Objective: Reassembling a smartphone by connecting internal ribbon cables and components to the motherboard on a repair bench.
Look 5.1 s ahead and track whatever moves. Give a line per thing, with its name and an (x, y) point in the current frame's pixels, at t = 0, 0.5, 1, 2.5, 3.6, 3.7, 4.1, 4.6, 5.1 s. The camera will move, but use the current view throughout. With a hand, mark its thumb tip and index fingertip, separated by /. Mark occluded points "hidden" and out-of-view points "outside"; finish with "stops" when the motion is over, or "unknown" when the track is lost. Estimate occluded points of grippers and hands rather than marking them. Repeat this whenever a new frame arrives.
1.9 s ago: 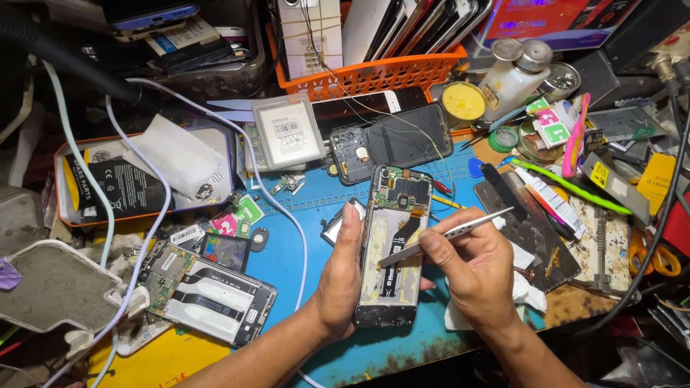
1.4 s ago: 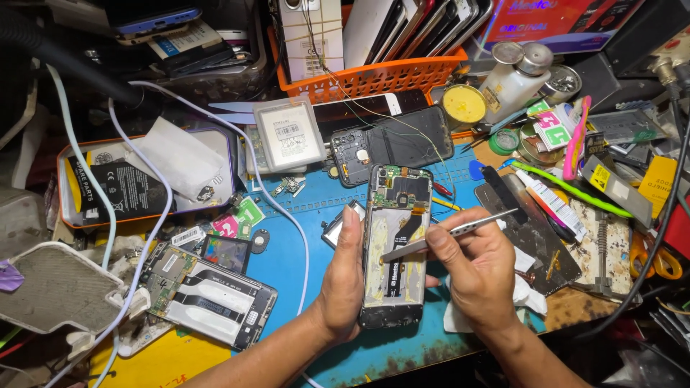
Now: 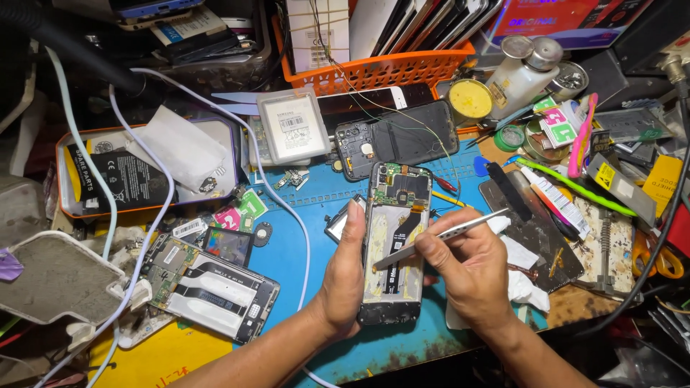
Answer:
opened smartphone with black ribbon cable: (395, 245) (392, 242) (394, 242) (386, 237) stops
slim metal scraper tool: (442, 236) (445, 233) (442, 236) (434, 243) (429, 250) stops
left hand: (353, 205)/(429, 224) (350, 200)/(425, 212) (350, 201)/(425, 214) (341, 193)/(421, 208) (341, 195)/(419, 217) (340, 194)/(421, 217) (340, 194)/(419, 213) stops
right hand: (419, 238)/(430, 237) (427, 231)/(433, 234) (423, 238)/(429, 238) (416, 245)/(421, 243) (411, 253)/(416, 250) stops

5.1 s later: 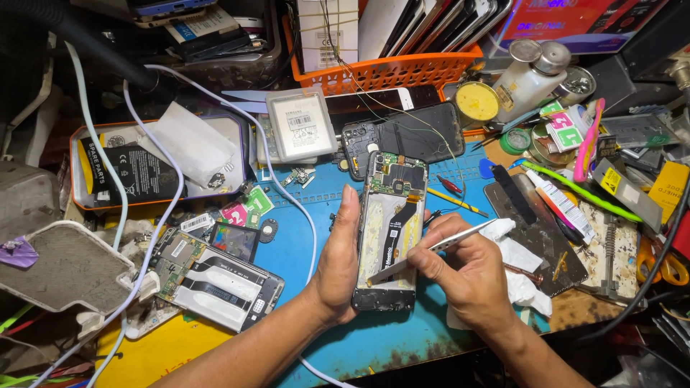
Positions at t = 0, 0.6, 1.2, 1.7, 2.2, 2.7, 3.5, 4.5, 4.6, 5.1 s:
opened smartphone with black ribbon cable: (390, 233) (388, 230) (389, 229) (388, 228) (387, 228) (385, 227) (384, 227) (432, 282) (438, 288) (431, 289)
slim metal scraper tool: (433, 249) (440, 243) (441, 242) (439, 244) (433, 251) (437, 247) (432, 249) (585, 351) (550, 361) (530, 372)
left hand: (344, 191)/(423, 212) (343, 190)/(416, 199) (342, 188)/(420, 206) (342, 189)/(418, 201) (338, 189)/(418, 206) (338, 188)/(420, 207) (338, 189)/(418, 206) (411, 238)/(464, 267) (423, 242)/(471, 270) (423, 240)/(463, 269)
right hand: (415, 252)/(421, 249) (423, 243)/(429, 243) (424, 243)/(429, 241) (422, 245)/(426, 242) (411, 256)/(418, 254) (417, 250)/(425, 248) (412, 253)/(420, 252) (549, 335)/(554, 322) (511, 340)/(518, 320) (514, 369)/(514, 346)

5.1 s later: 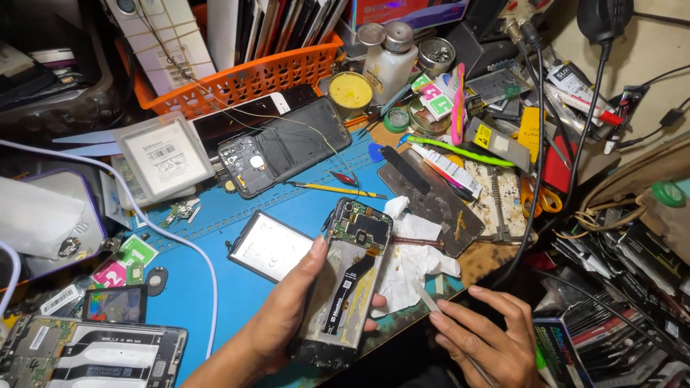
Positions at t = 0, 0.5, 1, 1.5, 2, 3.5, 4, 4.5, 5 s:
opened smartphone with black ribbon cable: (344, 286) (298, 248) (283, 243) (286, 242) (284, 240) (304, 251) (314, 295) (337, 246) (331, 249)
slim metal scraper tool: (453, 332) (441, 278) (360, 265) (362, 262) (438, 255) (367, 286) (375, 250) (383, 216) (332, 233)
left hand: (320, 240)/(373, 254) (240, 222)/(322, 203) (227, 230)/(309, 206) (231, 230)/(311, 204) (236, 223)/(306, 199) (263, 217)/(337, 219) (291, 218)/(351, 286) (306, 252)/(313, 232) (304, 244)/(313, 217)
right hand: (440, 333)/(434, 312) (405, 288)/(418, 273) (324, 275)/(334, 269) (336, 272)/(344, 265) (408, 259)/(415, 251) (357, 312)/(334, 290) (328, 285)/(316, 270) (369, 222)/(362, 211) (326, 238)/(329, 234)

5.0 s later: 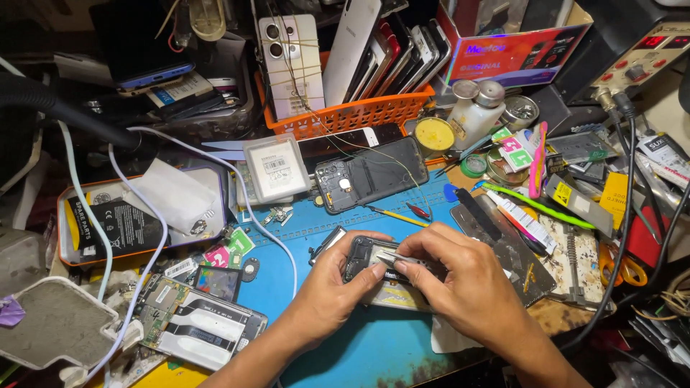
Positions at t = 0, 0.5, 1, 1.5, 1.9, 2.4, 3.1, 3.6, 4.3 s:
opened smartphone with black ribbon cable: (404, 275) (404, 278) (403, 280) (402, 279) (397, 283) (401, 284) (401, 278) (398, 278) (403, 236)
left hand: (383, 265)/(391, 242) (382, 264)/(391, 243) (381, 260)/(387, 253) (380, 260)/(385, 248) (376, 255)/(384, 255) (378, 260)/(385, 252) (364, 253)/(384, 244) (378, 261)/(383, 246) (345, 234)/(363, 214)
right hand: (402, 264)/(404, 261) (393, 271)/(400, 264) (390, 264)/(403, 259) (390, 263)/(401, 260) (385, 260)/(403, 261) (388, 265)/(404, 264) (390, 271)/(406, 265) (390, 256)/(402, 255) (423, 283)/(429, 279)

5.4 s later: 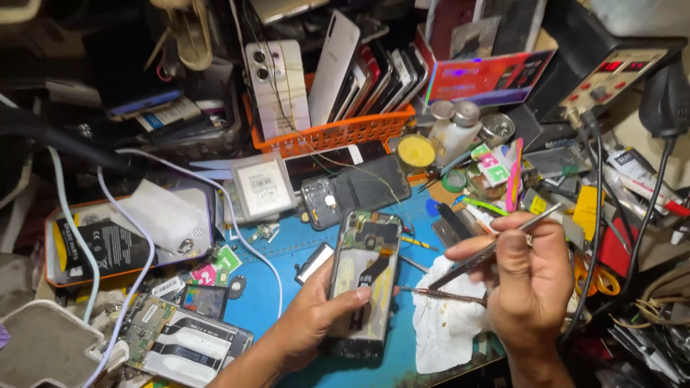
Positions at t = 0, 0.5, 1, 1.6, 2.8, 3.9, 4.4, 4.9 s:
opened smartphone with black ribbon cable: (362, 283) (360, 297) (357, 296) (357, 293) stops
slim metal scraper tool: (494, 247) (437, 236) (421, 237) (422, 241) (414, 239) (408, 250) (411, 246) (400, 263)
right hand: (511, 231)/(501, 232) (438, 235)/(431, 232) (395, 254)/(408, 241) (399, 253)/(408, 244) (392, 254)/(401, 247) (383, 275)/(389, 270) (389, 264)/(395, 262) (379, 290)/(384, 282)

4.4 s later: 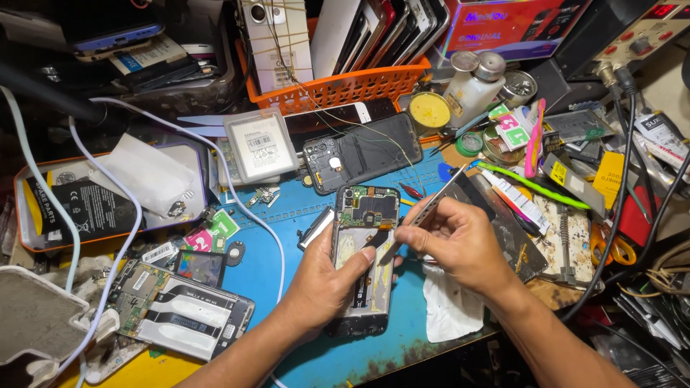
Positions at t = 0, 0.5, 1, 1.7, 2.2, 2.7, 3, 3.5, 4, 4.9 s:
slim metal scraper tool: (423, 213) (410, 232) (412, 230) (407, 243) (409, 244) (423, 235) (455, 242) (437, 244) (461, 251) (541, 336)
right hand: (398, 233)/(404, 230) (387, 259)/(392, 251) (388, 255)/(395, 247) (384, 269)/(391, 261) (385, 268)/(392, 261) (392, 255)/(401, 251) (421, 259)/(428, 255) (404, 257)/(406, 255) (424, 267)/(427, 265) (499, 326)/(504, 312)

